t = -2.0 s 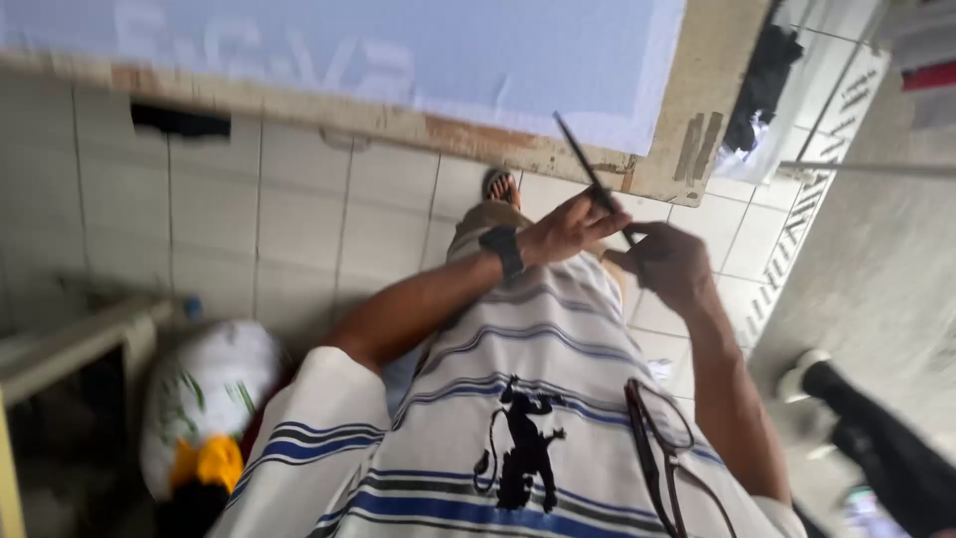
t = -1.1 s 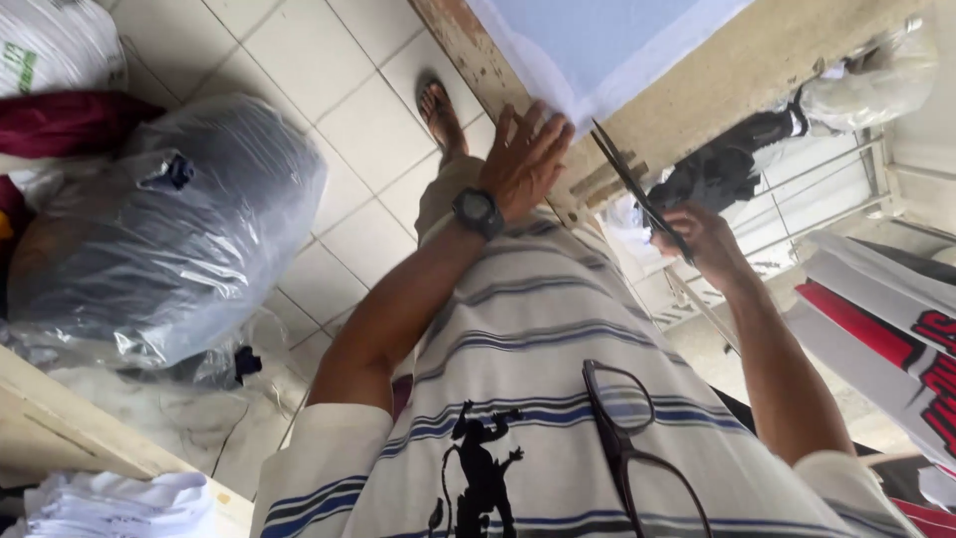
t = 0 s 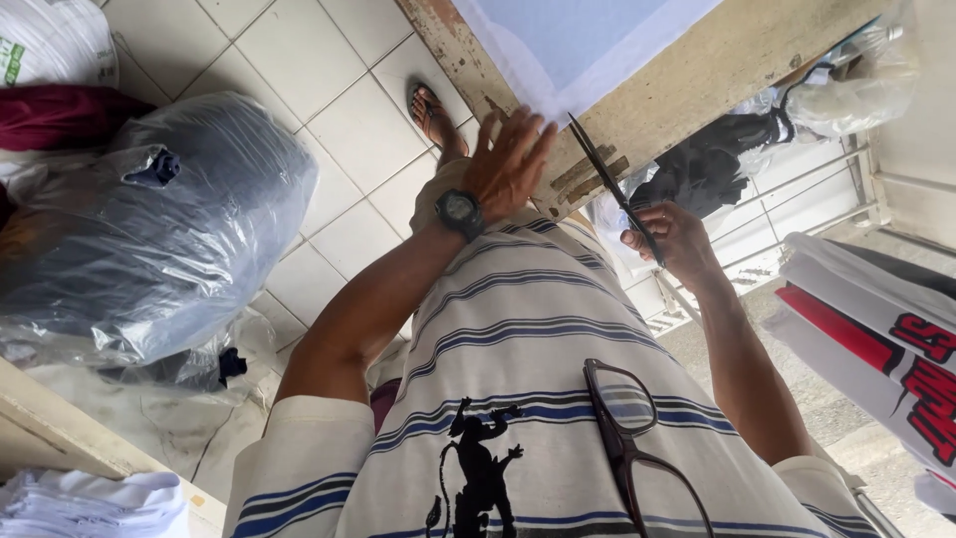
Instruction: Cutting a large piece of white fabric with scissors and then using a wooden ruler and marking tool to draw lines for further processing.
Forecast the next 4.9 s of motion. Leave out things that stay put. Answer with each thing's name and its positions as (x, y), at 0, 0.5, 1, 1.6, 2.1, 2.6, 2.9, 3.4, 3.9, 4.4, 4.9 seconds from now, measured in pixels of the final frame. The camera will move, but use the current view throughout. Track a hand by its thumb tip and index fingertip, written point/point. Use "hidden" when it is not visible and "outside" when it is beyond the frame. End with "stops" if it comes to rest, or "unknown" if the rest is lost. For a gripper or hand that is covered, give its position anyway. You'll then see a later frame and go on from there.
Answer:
large black tailor's scissors: (617, 191) (600, 169) (589, 151) (555, 107) (540, 84) (511, 38) (499, 20) outside outside outside outside
left hand: (540, 159)/(558, 124) (542, 154)/(545, 112) (541, 152)/(546, 113) (543, 150)/(549, 115) (542, 151)/(549, 115) (537, 160)/(545, 120) (538, 161)/(547, 122) (540, 153)/(552, 126) (535, 155)/(552, 135) (534, 148)/(551, 140) (527, 145)/(544, 151)
right hand: (622, 237)/(634, 219) (603, 212)/(627, 205) (592, 194)/(614, 181) (555, 151)/(578, 140) (543, 124)/(566, 117) (510, 73)/(537, 79) (496, 54)/(528, 60) (471, 17)/(505, 14) outside outside outside

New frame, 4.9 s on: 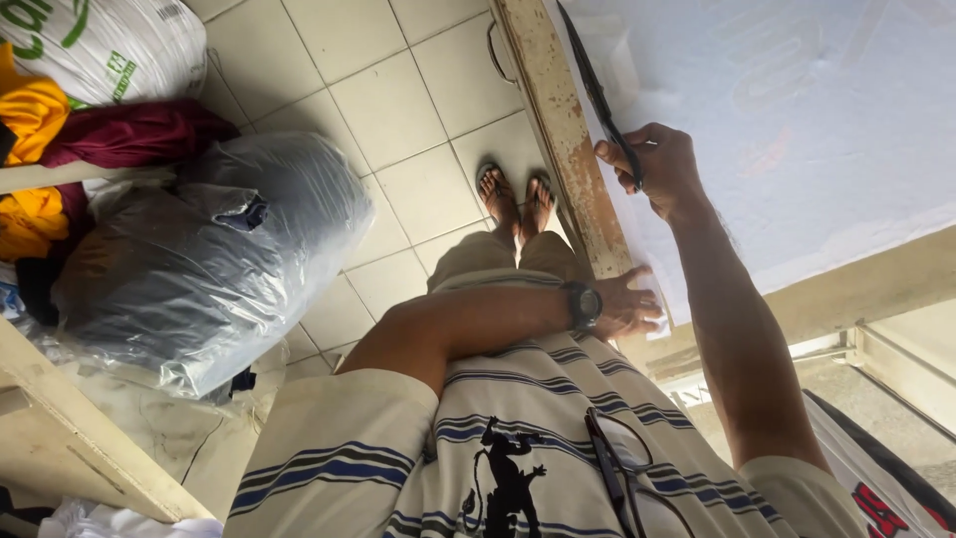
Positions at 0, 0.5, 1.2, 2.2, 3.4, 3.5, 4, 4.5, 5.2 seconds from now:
large black tailor's scissors: (602, 108) (594, 74) (585, 61) (568, 8) outside outside outside outside outside
left hand: (634, 319)/(643, 323) (645, 303)/(650, 300) (530, 37)/outside (536, 31)/outside (535, 39)/outside (534, 35)/outside outside outside outside
right hand: (592, 145)/(622, 147) (587, 104)/(611, 118) (584, 108)/(598, 113) (557, 50)/(585, 58) outside outside outside outside outside

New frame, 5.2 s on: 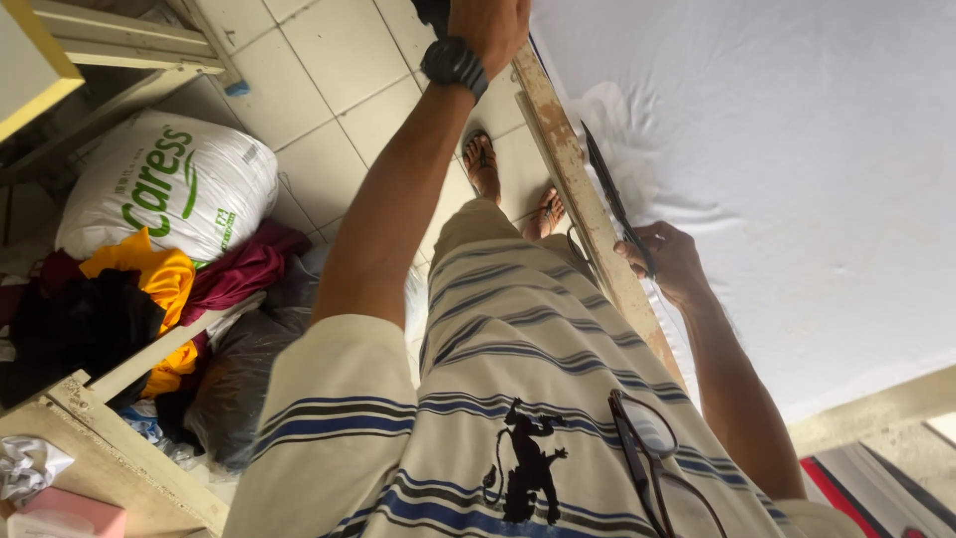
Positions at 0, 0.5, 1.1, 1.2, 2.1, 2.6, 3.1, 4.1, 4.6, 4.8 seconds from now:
large black tailor's scissors: (617, 205) (612, 200) (608, 186) (610, 185) (596, 166) (588, 151) (581, 128) (554, 72) (545, 37) (604, 50)
thin white fabric strip: (650, 291) (650, 291) (650, 291) (650, 291) (650, 291) (650, 291) (650, 291) (650, 291) (589, 178) (594, 190)
left hand: (536, 37)/(530, 25) (528, 112)/(547, 89) (511, 121)/(555, 99) (512, 121)/(554, 101) (511, 120)/(552, 96) (526, 120)/(548, 87) (530, 119)/(551, 92) (537, 122)/(555, 95) (545, 125)/(558, 107) (557, 163)/(566, 151)
right hand: (614, 243)/(630, 237) (611, 238)/(622, 233) (611, 226)/(622, 224) (616, 226)/(623, 222) (601, 212)/(621, 206) (590, 195)/(614, 194) (582, 169)/(599, 169) (554, 115)/(581, 113) (548, 70)/(573, 82) (607, 97)/(617, 110)

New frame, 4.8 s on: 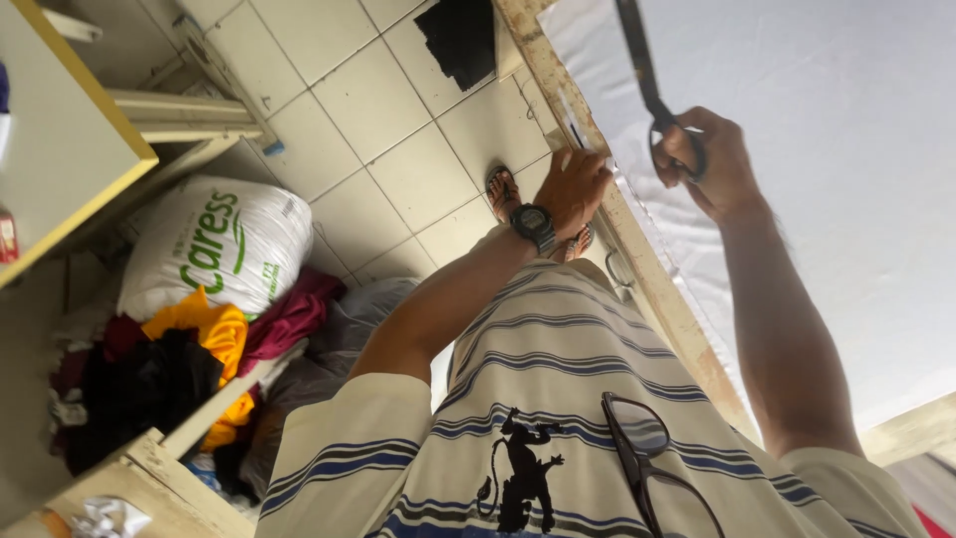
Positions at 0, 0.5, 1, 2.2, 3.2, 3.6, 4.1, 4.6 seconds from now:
large black tailor's scissors: (647, 82) (836, 361) (841, 513) (841, 514) (712, 224) (648, 137) (521, 107) (534, 63)
thin white fabric strip: (633, 209) (855, 451) outside hidden hidden hidden hidden hidden
left hand: (597, 187)/(606, 175) (673, 295)/(670, 295) (720, 402)/(740, 406) (762, 442)/(783, 426) (593, 83)/(586, 57) (600, 26)/(610, 5) (566, 10)/(602, 2) (552, 23)/(578, 13)
right hand: (655, 124)/(661, 134) (830, 406)/(815, 388) outside/(811, 526) outside/(809, 519) (684, 263)/(697, 264) (616, 173)/(642, 179) (488, 114)/(480, 145) (495, 61)/(492, 95)

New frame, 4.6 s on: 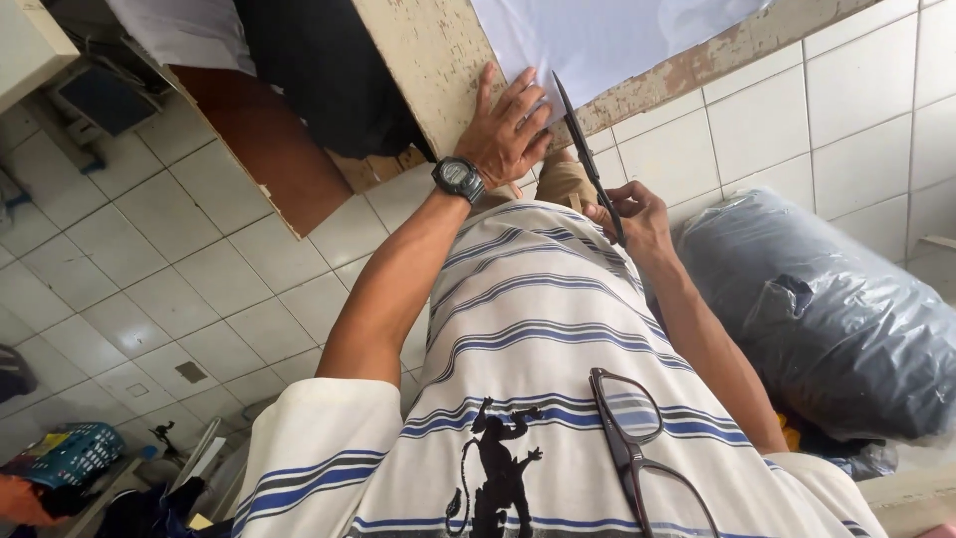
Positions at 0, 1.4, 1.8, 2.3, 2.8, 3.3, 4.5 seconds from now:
large black tailor's scissors: (589, 161) (558, 88) (553, 61) (556, 72) (552, 59) (538, 23) outside
left hand: (551, 133)/(549, 108) (550, 133)/(545, 120) (555, 136)/(550, 119) outside outside (517, 36)/outside (513, 38)/(507, 1)
right hand: (587, 206)/(604, 201) (562, 129)/(588, 132) (552, 104)/(578, 106) (558, 102)/(578, 107) (559, 104)/(578, 106) (545, 67)/(567, 78) (517, 16)/(545, 37)

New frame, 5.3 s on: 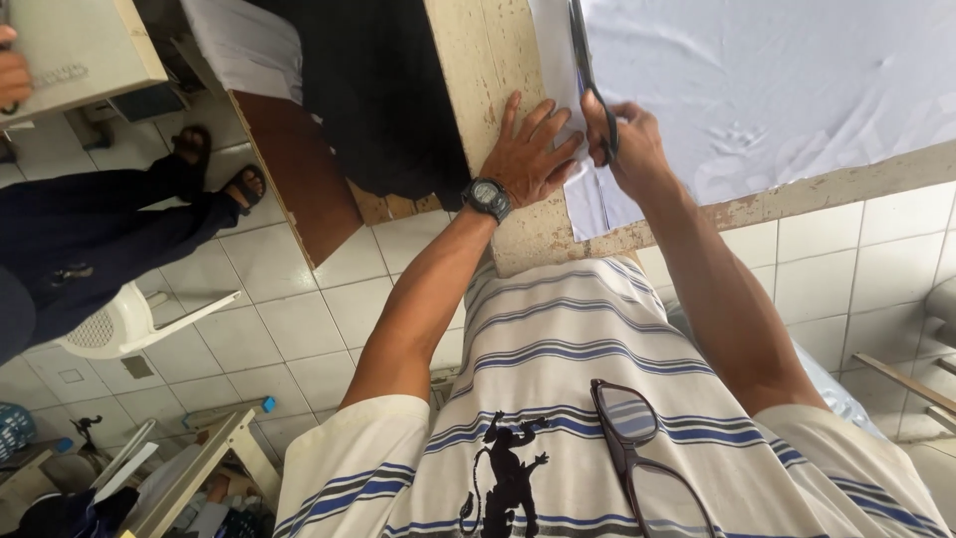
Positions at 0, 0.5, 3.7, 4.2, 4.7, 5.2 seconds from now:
large black tailor's scissors: (584, 67) (576, 35) outside outside outside (717, 185)
wider white fabric strip: (575, 164) (575, 164) (575, 164) (575, 164) (550, 43) (573, 193)
right hand: (584, 95)/(595, 112) (567, 62)/(594, 78) outside outside outside (705, 234)/(720, 240)

